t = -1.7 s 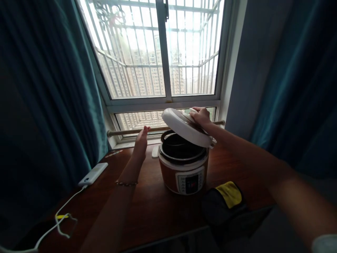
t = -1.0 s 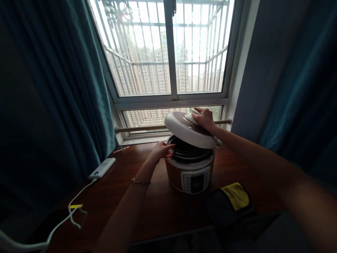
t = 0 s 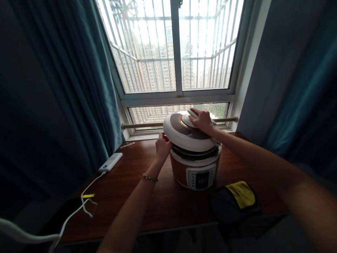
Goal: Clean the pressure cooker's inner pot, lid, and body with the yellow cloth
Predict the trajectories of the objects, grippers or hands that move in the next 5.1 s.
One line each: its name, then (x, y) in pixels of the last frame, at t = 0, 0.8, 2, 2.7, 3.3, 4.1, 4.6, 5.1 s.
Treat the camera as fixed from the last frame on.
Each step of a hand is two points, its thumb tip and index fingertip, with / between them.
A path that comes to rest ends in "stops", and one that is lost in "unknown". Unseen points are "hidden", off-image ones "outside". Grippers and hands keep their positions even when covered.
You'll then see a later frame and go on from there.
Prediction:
white and brown pressure cooker lid: (190, 131) (192, 142) stops
left hand: (172, 139)/(169, 136) (189, 117)/(189, 117) (204, 123)/(200, 128) (206, 123)/(199, 125) (205, 125)/(197, 127) (199, 129)/(197, 127) (171, 136)/(169, 132) (166, 147)/(168, 141)
right hand: (190, 116)/(190, 109) (188, 128)/(189, 117) (226, 134)/(222, 132) (227, 135)/(223, 133) (227, 135)/(224, 133) (226, 136)/(223, 132) (226, 141)/(227, 133) (233, 202)/(230, 191)

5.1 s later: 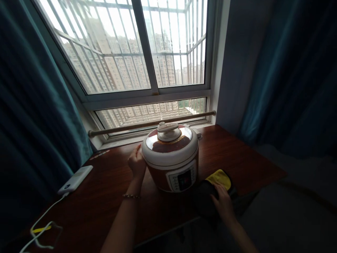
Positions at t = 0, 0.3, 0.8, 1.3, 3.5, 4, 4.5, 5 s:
yellow cloth with dark gray backing: (215, 188) (212, 193) (227, 183) (243, 175) (233, 177) stops
left hand: (139, 152)/(142, 145) (139, 153)/(142, 145) (139, 153)/(142, 145) (138, 153)/(142, 145) (153, 168)/(152, 165) (161, 169)/(163, 161) (163, 170)/(167, 168) (163, 169)/(167, 169)
right hand: (213, 194)/(210, 184) (215, 208)/(207, 211) (209, 190)/(210, 177) (210, 148)/(209, 151) (217, 176)/(219, 171) (156, 177)/(157, 164) (159, 175)/(155, 168) (159, 174)/(155, 168)

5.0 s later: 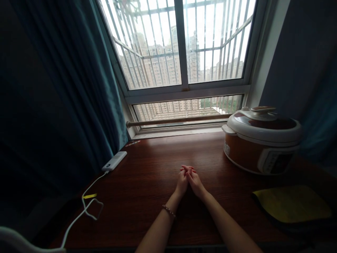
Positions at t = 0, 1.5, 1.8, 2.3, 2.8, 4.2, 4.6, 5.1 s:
yellow cloth with dark gray backing: (292, 204) (292, 204) (292, 204) (292, 204) (292, 204) (260, 202) (210, 207) (205, 205)
left hand: (190, 168)/(194, 169) (190, 168)/(194, 170) (190, 167)/(194, 170) (190, 168)/(194, 170) (190, 168)/(194, 170) (187, 174)/(189, 178) (187, 174)/(189, 178) (207, 194)/(209, 184)
right hand: (187, 173)/(182, 166) (186, 172)/(182, 166) (186, 171)/(182, 166) (186, 172)/(182, 166) (186, 172)/(182, 166) (233, 214)/(234, 203) (185, 220)/(182, 207) (223, 170)/(219, 170)

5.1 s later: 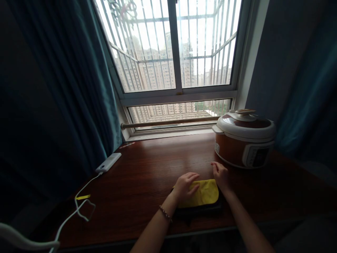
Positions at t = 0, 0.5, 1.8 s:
yellow cloth with dark gray backing: (196, 195) (193, 198) (159, 197)
left hand: (199, 187)/(200, 178) (208, 197)/(210, 187) (185, 189)/(175, 180)

